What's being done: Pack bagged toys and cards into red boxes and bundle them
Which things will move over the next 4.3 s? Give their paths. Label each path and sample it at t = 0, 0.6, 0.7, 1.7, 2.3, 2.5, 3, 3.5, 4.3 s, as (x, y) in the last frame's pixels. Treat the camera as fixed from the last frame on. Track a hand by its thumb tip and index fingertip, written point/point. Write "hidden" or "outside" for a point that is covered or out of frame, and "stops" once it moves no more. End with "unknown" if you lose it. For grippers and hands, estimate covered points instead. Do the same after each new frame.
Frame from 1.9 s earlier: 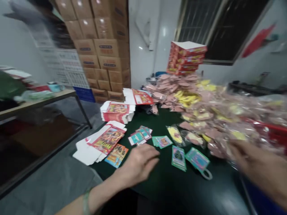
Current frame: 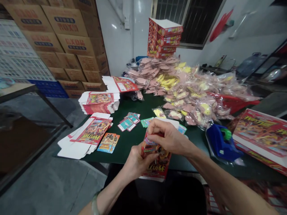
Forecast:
small red printed cardboard box: (157, 153) (140, 132) (140, 135) (141, 131) (146, 133) (146, 137) (147, 138) (145, 135) (147, 137)
left hand: (158, 153)/(155, 149) (140, 139)/(136, 133) (140, 141)/(135, 136) (131, 126)/(130, 119) (132, 132)/(140, 132) (138, 136)/(142, 131) (137, 138)/(146, 136) (140, 143)/(144, 133) (140, 139)/(134, 127)
right hand: (148, 136)/(152, 137) (152, 130)/(157, 120) (153, 134)/(158, 122) (158, 136)/(155, 132) (162, 140)/(156, 131) (160, 138)/(157, 133) (160, 140)/(155, 136) (157, 142)/(155, 131) (234, 139)/(233, 142)

